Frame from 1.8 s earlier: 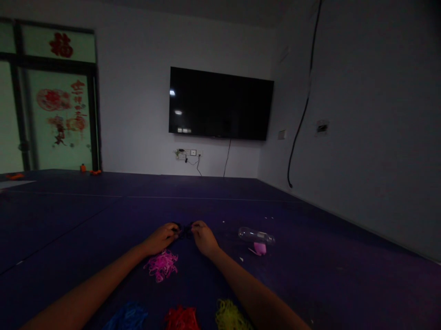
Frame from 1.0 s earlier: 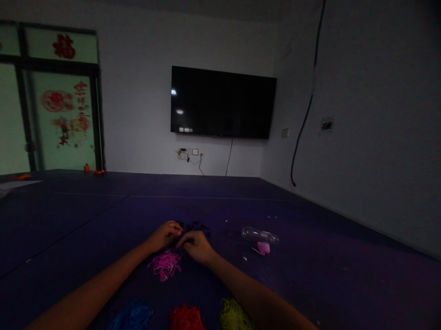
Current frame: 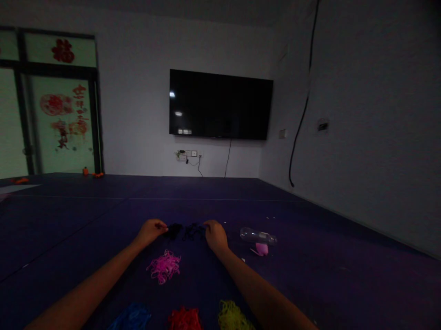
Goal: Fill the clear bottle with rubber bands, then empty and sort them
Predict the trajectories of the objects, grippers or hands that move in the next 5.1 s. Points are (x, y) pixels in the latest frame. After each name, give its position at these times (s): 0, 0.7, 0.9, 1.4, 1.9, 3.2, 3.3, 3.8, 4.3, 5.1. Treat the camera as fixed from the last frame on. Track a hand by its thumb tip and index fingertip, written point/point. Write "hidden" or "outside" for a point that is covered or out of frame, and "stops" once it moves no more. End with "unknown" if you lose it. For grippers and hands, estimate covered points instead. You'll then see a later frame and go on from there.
black rubber bands: (185, 232) (181, 232) (179, 231) (175, 231) (179, 229) (180, 228) (177, 229) (190, 243) (198, 253) (212, 253)
left hand: (170, 230)/(168, 232) (170, 223)/(171, 228) (172, 224)/(176, 226) (169, 222)/(171, 226) (171, 222)/(175, 222) (159, 214)/(166, 216) (159, 214)/(166, 216) (159, 214)/(167, 218) stops
right hand: (209, 229)/(202, 225) (199, 235)/(190, 231) (190, 244)/(181, 240) (186, 247)/(177, 240) (189, 245)/(187, 244) (172, 239)/(181, 217) (168, 240)/(174, 219) (188, 246)/(181, 246) (196, 262)/(190, 244) (207, 239)/(201, 242)

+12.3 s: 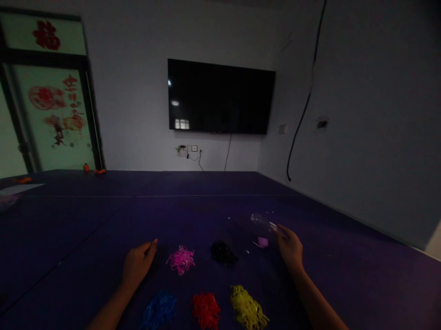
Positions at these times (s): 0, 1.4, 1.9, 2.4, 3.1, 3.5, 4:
clear plastic bottle: (266, 224) (162, 242) (157, 239) (158, 238) (150, 235) (146, 233) (152, 235)
pink rubber bands: (181, 259) (181, 259) (181, 259) (181, 259) (181, 259) (183, 254) (193, 247)
blue rubber bands: (159, 310) (159, 310) (159, 310) (159, 310) (161, 303) (179, 284) (196, 266)
red rubber bands: (206, 309) (206, 309) (206, 309) (206, 309) (202, 302) (206, 283) (214, 295)
yellow rubber bands: (248, 307) (248, 307) (248, 307) (230, 297) (222, 276) stops
left hand: (157, 241)/(156, 255) (160, 248)/(159, 235) (161, 243)/(157, 232) (162, 243)/(158, 234) (157, 239)/(150, 232) (154, 238)/(147, 232) (156, 239)/(151, 231)
right hand: (274, 230)/(277, 226) (163, 249)/(161, 225) (219, 254)/(216, 237) (214, 307)/(222, 257) outside (171, 280)/(169, 267) (137, 329)/(132, 301)

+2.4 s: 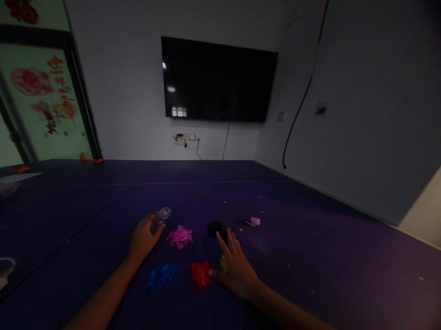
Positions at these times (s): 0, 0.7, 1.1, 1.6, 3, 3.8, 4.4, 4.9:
clear plastic bottle: (159, 219) (152, 217) (148, 215) (154, 217) (166, 222) (167, 224) (167, 223) (166, 220)
pink rubber bands: (181, 237) (181, 237) (183, 232) (192, 227) (201, 228) (201, 234) (199, 227) (196, 229)
blue rubber bands: (162, 276) (164, 270) (179, 256) (194, 241) (200, 242) (195, 242) (198, 236) (197, 237)
red rubber bands: (201, 274) (199, 269) (203, 255) (210, 264) (211, 267) (211, 255) (211, 246) (205, 249)
yellow rubber bands: (224, 265) (217, 248) (217, 248) (217, 248) (217, 248) (218, 250) hidden hidden
left hand: (163, 224)/(159, 216) (158, 220)/(151, 214) (155, 219)/(148, 214) (157, 220)/(152, 214) (167, 228)/(165, 218) stops
right hand: (210, 273)/(217, 235) outside/(134, 315) (172, 254)/(170, 244) (144, 290)/(138, 269) (197, 222)/(195, 218) (201, 309)/(185, 271) (211, 232)/(206, 219) (201, 239)/(203, 217)

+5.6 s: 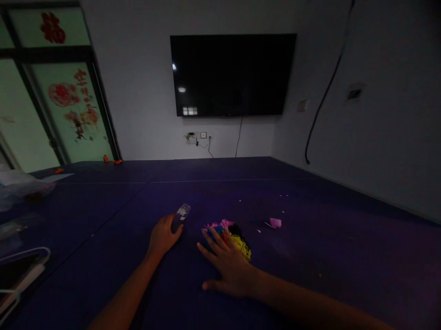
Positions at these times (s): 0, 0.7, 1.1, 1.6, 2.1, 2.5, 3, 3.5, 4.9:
pink rubber bands: (218, 225) (208, 223) (209, 230) (212, 231) (210, 231) (210, 229) (210, 230) (212, 228) (213, 224)
blue rubber bands: (216, 232) (206, 233) (208, 237) (209, 238) (210, 237) (213, 232) (214, 233) (209, 236) (208, 231)
yellow rubber bands: (240, 246) (243, 241) (245, 239) (244, 254) (242, 251) (244, 249) (245, 260) hidden hidden
right hand: (205, 282)/(198, 241) (207, 235)/(202, 228) (213, 223)/(213, 228) (218, 213)/(224, 226) (222, 212)/(227, 225) (218, 220)/(212, 223) (224, 234)/(225, 217) (220, 229)/(218, 233) (218, 273)/(206, 235)

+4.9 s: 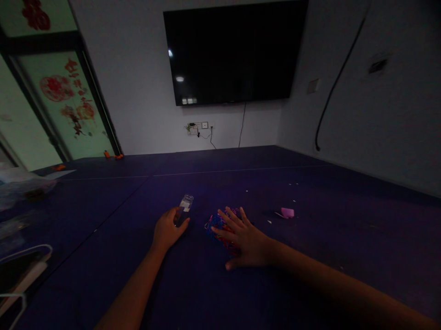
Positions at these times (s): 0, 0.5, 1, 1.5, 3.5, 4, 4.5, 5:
clear plastic bottle: (183, 209) (183, 208) (184, 209) (184, 209) (202, 225) (204, 221) (209, 225) (208, 224)
blue rubber bands: (214, 225) (214, 226) (214, 226) (214, 228) (220, 235) stops
left hand: (187, 218)/(182, 210) (187, 218)/(182, 210) (187, 218)/(182, 210) (188, 218)/(182, 211) (205, 234)/(201, 221) (208, 232)/(203, 222) (210, 238)/(210, 229) (213, 236)/(210, 229)
right hand: (227, 267)/(212, 229) (232, 269)/(213, 240) (230, 248)/(217, 225) (237, 219)/(226, 208) (220, 201)/(222, 208) unknown

